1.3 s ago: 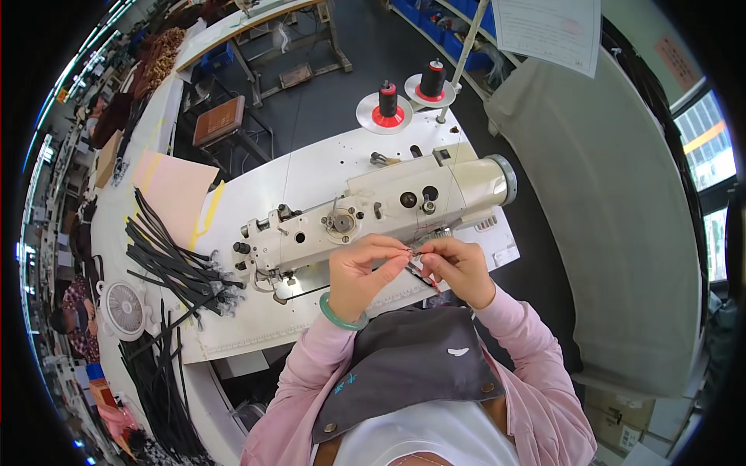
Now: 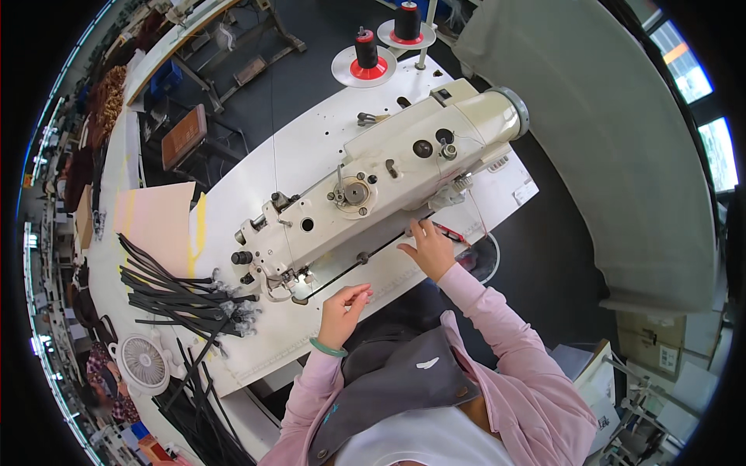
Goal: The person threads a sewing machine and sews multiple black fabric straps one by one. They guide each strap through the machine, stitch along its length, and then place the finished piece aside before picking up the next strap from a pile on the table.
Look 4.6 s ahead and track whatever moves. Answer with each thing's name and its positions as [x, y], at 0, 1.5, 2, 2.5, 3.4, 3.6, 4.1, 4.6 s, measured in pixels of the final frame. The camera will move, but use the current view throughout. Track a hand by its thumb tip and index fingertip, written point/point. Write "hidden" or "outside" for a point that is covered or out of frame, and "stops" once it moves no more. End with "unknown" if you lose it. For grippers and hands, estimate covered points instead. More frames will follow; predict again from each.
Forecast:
bobbin wound with black thread: hidden [329, 368] [335, 345] [373, 355] [361, 335] [362, 338] [387, 336] [402, 365]
left hand: [364, 295]/[368, 285] [333, 371]/[320, 370] [340, 348]/[329, 344] [373, 361]/[364, 353] [365, 342]/[356, 333] [368, 346]/[358, 337] [382, 341]/[377, 333] [397, 372]/[403, 363]
right hand: [404, 245]/[413, 225] [332, 360]/[338, 370] [358, 362]/[358, 359] [370, 324]/[369, 325] [370, 331]/[367, 334] [376, 329]/[376, 331] [383, 325]/[384, 325] [436, 237]/[440, 218]

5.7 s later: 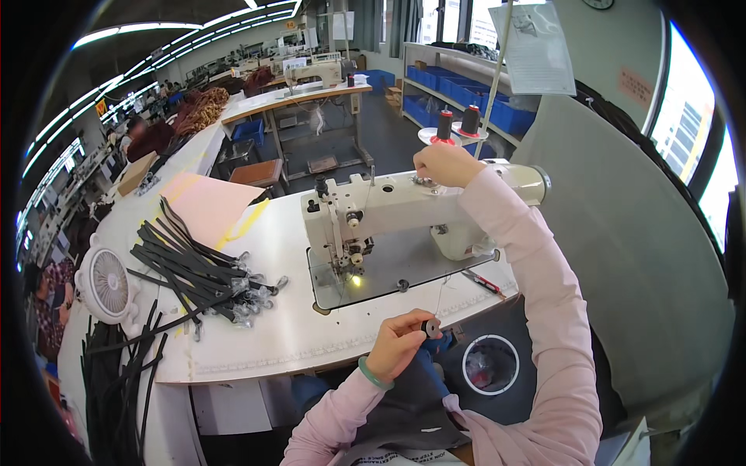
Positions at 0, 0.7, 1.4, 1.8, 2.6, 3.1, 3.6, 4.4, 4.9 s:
bobbin wound with black thread: [431, 329] [446, 304] [431, 360] [434, 365] [392, 423] [377, 416] [360, 409] [359, 342] [423, 328]
red-handled thread snips: [483, 282] [483, 282] [483, 282] [483, 282] [483, 282] [475, 260] [454, 187] [422, 291] [464, 325]
left hand: [421, 338]/[434, 319] [437, 313]/[448, 295] [424, 370]/[434, 349] [425, 376]/[436, 355] [388, 427]/[395, 413] [373, 417]/[374, 413] [364, 415]/[353, 403] [353, 355]/[364, 332] [414, 327]/[429, 319]
right hand: [429, 174]/[430, 171] [450, 165]/[454, 165] [448, 166]/[447, 163] [433, 170]/[431, 169] [463, 159]/[452, 147] [478, 267]/[478, 261] [449, 193]/[463, 192] [435, 267]/[414, 275] [452, 335]/[468, 328]

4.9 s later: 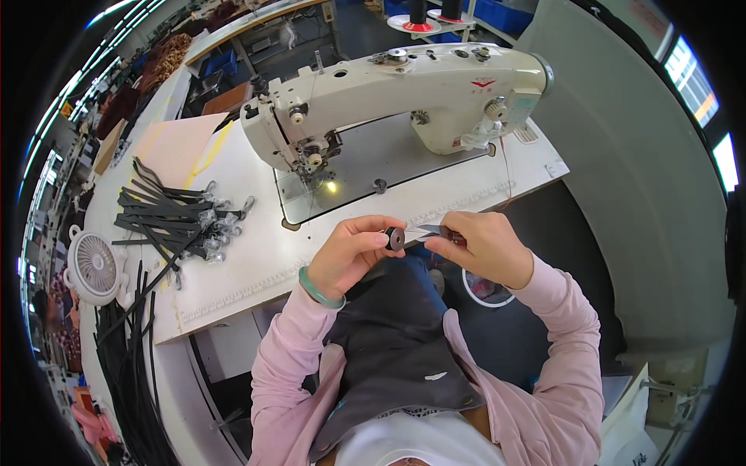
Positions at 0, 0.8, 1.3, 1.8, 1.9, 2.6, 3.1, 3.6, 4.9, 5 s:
bobbin wound with black thread: [394, 239] [426, 288] [419, 243] [398, 216] [384, 222] hidden hidden hidden hidden hidden
metal bobbin case: [380, 185] [380, 185] [380, 185] [390, 205] [380, 213] [354, 245] [365, 266] hidden hidden hidden
red-handled thread snips: [444, 234] [447, 267] [442, 228] [426, 214] [412, 218] [399, 218] [391, 241] [401, 282] [406, 213] [405, 214]
left hand: [381, 237]/[402, 226] [418, 281]/[428, 281] [400, 259]/[398, 254] [393, 218]/[389, 194] [380, 228]/[374, 202] [344, 252]/[344, 232] [361, 266]/[366, 257] [316, 300]/[319, 292] [287, 216]/[288, 214] [288, 217]/[290, 214]
right hand: [431, 247]/[453, 237] [431, 287]/[426, 275] [427, 237]/[422, 240] [404, 220]/[405, 215] [389, 226]/[392, 220] [374, 225]/[379, 226] [368, 238]/[373, 233] [394, 269]/[391, 262] [424, 206]/[421, 203] [423, 205]/[421, 202]

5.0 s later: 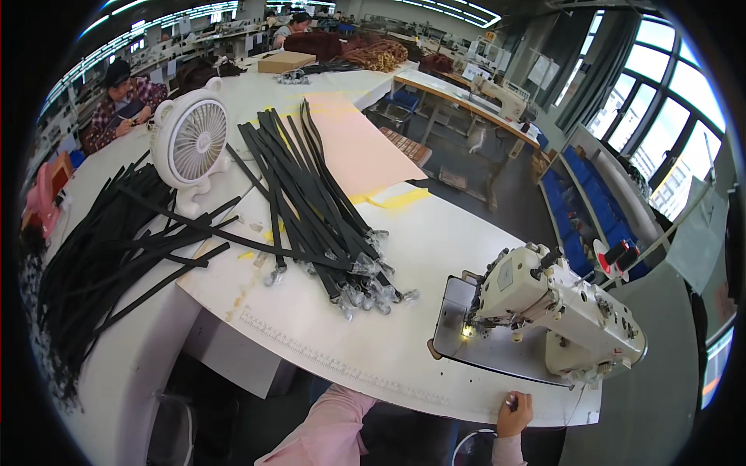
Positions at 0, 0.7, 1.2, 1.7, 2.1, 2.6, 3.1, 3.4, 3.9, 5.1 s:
red-handled thread snips: [512, 403] [405, 434] [414, 434] [482, 414] [473, 341] [463, 328] [444, 412] [453, 428] [420, 459] [390, 429]
black strap with metal clasp: [239, 240] [239, 240] [239, 240] [239, 240] [239, 240] [239, 240] [232, 235] [229, 253] [394, 425] [378, 401]
bunch of long black straps: [107, 250] [107, 250] [107, 250] [107, 250] [107, 250] [107, 250] [107, 250] [107, 250] [107, 250] [78, 273]
left hand: [385, 303]/[386, 301] [395, 435]/[402, 430] [430, 331]/[459, 327] [424, 342]/[448, 340] [421, 342]/[445, 342] [419, 345]/[439, 343] [320, 278]/[330, 261] [321, 268]/[315, 266] [369, 388]/[373, 379] [101, 217]/[93, 217]
right hand: [513, 397]/[514, 395] [405, 438]/[403, 428] [413, 438]/[416, 430] [482, 418]/[488, 405] [477, 351]/[484, 348] [465, 337]/[472, 334] [439, 420]/[447, 408] [439, 425]/[431, 429] [410, 461]/[396, 464] [375, 427]/[369, 434]

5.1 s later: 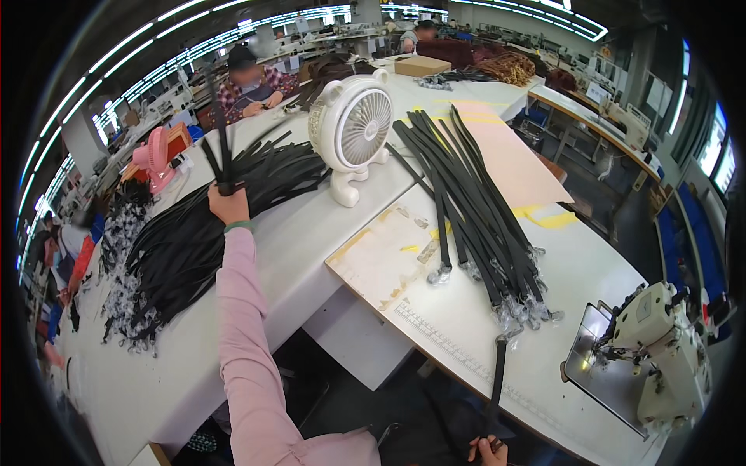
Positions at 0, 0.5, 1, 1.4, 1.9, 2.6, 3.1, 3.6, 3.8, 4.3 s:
red-handled thread snips: [492, 444] [473, 452] outside [548, 444] [577, 394] hidden hidden hidden hidden hidden
black strap with metal clasp: [493, 414] [482, 404] [518, 433] [542, 433] [522, 416] [519, 414] [535, 422] stops
bunch of long black straps: [204, 227] [229, 205] [263, 216] stops
left hand: [245, 180]/[234, 179] [267, 175]/[242, 163] [502, 398]/[528, 393] [557, 347]/[571, 340] [565, 361]/[576, 351] [568, 362]/[577, 351] [576, 363]/[585, 354] stops
right hand: [482, 439]/[472, 444] [473, 447]/[465, 453] outside/[524, 445] [545, 440]/[544, 423] [587, 389]/[588, 377] unknown

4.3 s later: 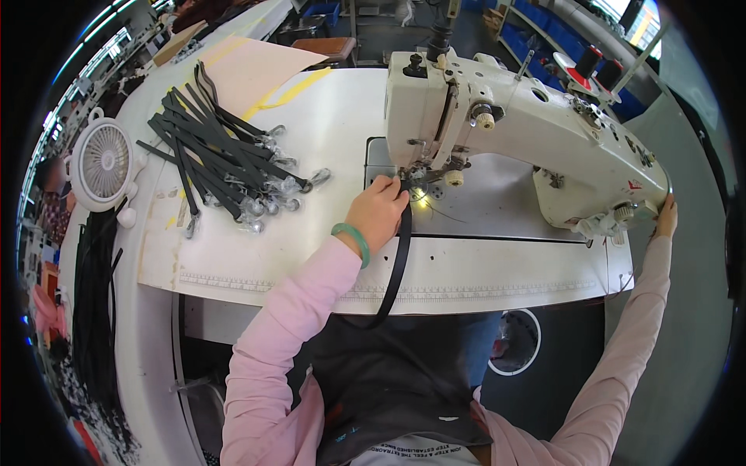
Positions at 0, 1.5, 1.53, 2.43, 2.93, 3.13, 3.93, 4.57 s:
right hand: [670, 191]/[664, 195] [671, 186]/[668, 189] [672, 184]/[669, 187] [668, 194]/[662, 197] [666, 189]/[661, 194] [671, 195]/[665, 195] [663, 216]/[660, 209] [434, 206]/[434, 196]

